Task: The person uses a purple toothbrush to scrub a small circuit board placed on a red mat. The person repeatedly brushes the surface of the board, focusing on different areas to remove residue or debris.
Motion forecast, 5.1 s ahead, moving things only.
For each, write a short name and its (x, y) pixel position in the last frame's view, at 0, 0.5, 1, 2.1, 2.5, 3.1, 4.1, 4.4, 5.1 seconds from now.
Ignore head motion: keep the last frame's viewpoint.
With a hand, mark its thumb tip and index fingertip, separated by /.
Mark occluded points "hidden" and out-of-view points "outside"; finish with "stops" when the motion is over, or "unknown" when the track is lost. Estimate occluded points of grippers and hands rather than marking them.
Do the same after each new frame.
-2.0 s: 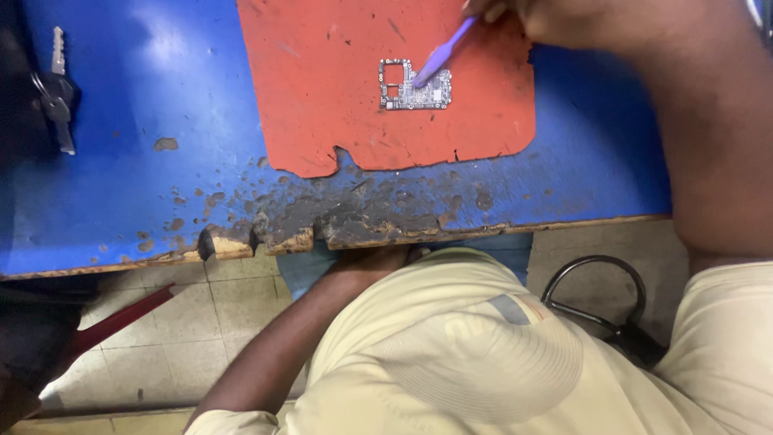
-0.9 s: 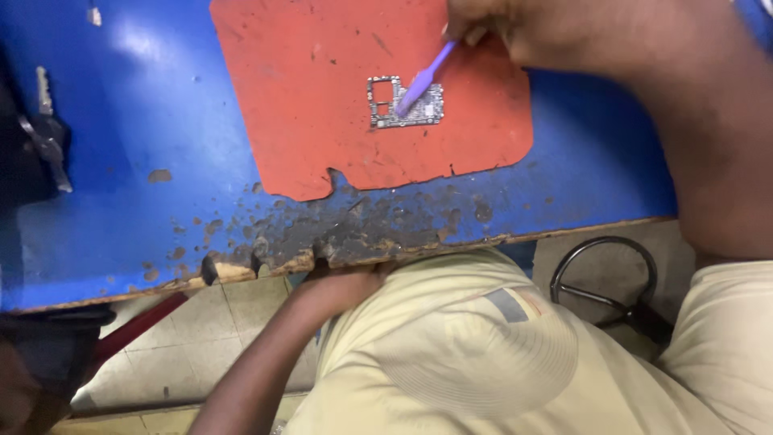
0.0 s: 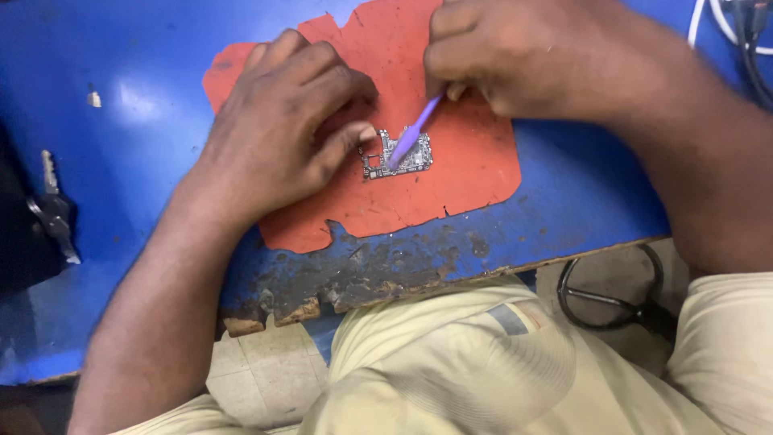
purple toothbrush: (415, 129) (417, 123) (422, 102) (414, 101) (413, 99) (417, 101) (434, 100) (444, 98) (445, 96)
small circuit board: (396, 153) (403, 142) (405, 142) (404, 139) stops
left hand: (366, 138)/(363, 99) (374, 179)/(380, 117) (369, 180)/(384, 117) (366, 175)/(381, 116) (369, 171)/(378, 117) (371, 173)/(385, 114) (362, 171)/(380, 111) (364, 173)/(380, 111) (360, 169)/(374, 118)
right hand: (473, 92)/(455, 90) (495, 74)/(466, 80) (488, 64)/(461, 62) (493, 60)/(456, 63) (486, 66)/(454, 60) (485, 66)/(460, 61) (503, 88)/(466, 84) (503, 62)/(479, 62) (500, 88)/(477, 82)

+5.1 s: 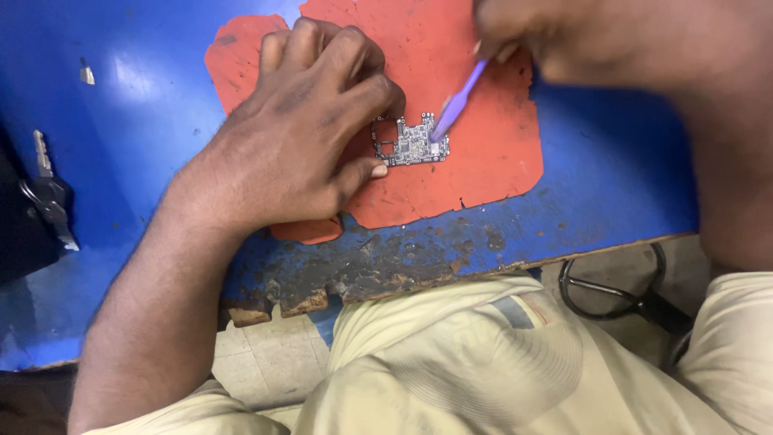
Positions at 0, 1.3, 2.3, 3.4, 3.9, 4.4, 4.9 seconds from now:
purple toothbrush: (460, 99) (458, 110) (423, 126) (424, 137) (439, 112) (433, 131) (429, 109)
left hand: (371, 175)/(386, 123) (372, 173)/(391, 115) (368, 170)/(391, 115) (365, 160)/(391, 113) (359, 159)/(392, 112) (368, 166)/(399, 119) (382, 178)/(384, 119)
right hand: (519, 91)/(494, 85) (520, 95)/(508, 84) (505, 85)/(483, 81) (507, 103)/(477, 94) (518, 103)/(482, 92) (521, 86)/(494, 85) (513, 106)/(487, 92)

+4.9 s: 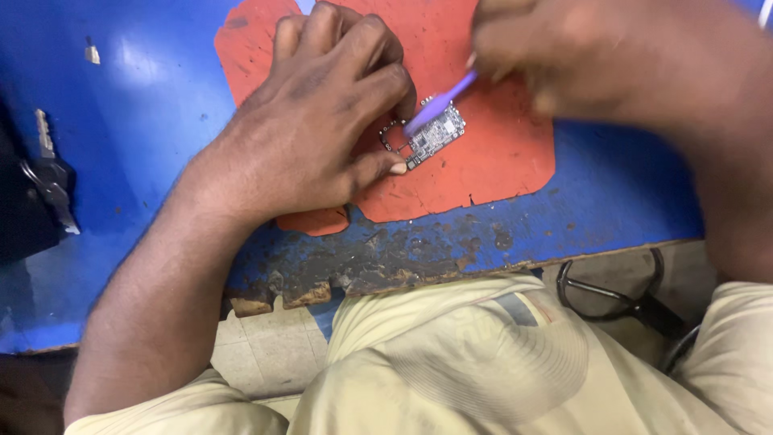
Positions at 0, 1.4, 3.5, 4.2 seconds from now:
purple toothbrush: (442, 101) (450, 113) hidden (441, 125)
left hand: (392, 171)/(397, 110) (387, 168)/(397, 109) (382, 153)/(409, 108) (378, 156)/(412, 114)
right hand: (528, 101)/(503, 86) (540, 73)/(517, 74) unknown

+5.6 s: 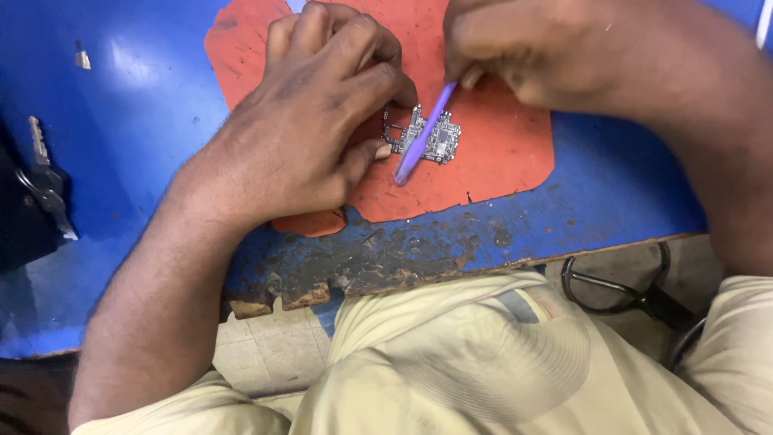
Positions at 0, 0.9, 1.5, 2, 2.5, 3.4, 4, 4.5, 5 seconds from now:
purple toothbrush: (425, 134) (425, 121) (425, 104) (435, 96) (425, 114) (435, 100) (452, 83) (446, 113) (451, 97)
right hand: (518, 59)/(474, 62) (510, 30)/(474, 45) (514, 58)/(457, 57) (520, 50)/(469, 55) (514, 23)/(478, 36) (520, 61)/(472, 55) (528, 55)/(477, 45) (530, 51)/(480, 51) (539, 36)/(493, 39)

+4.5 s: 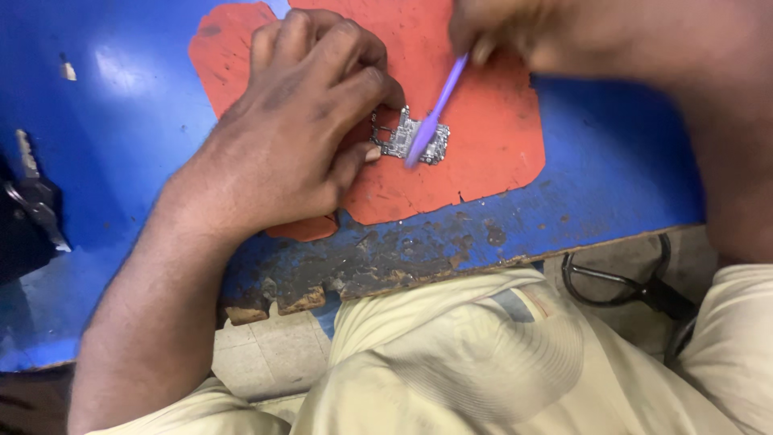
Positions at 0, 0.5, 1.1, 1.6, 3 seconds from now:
purple toothbrush: (436, 114) (441, 98) (458, 82) (420, 134) (428, 92)
right hand: (518, 50)/(468, 50) (526, 35)/(481, 39) (525, 42)/(471, 48) (524, 57)/(464, 53) (505, 55)/(461, 50)

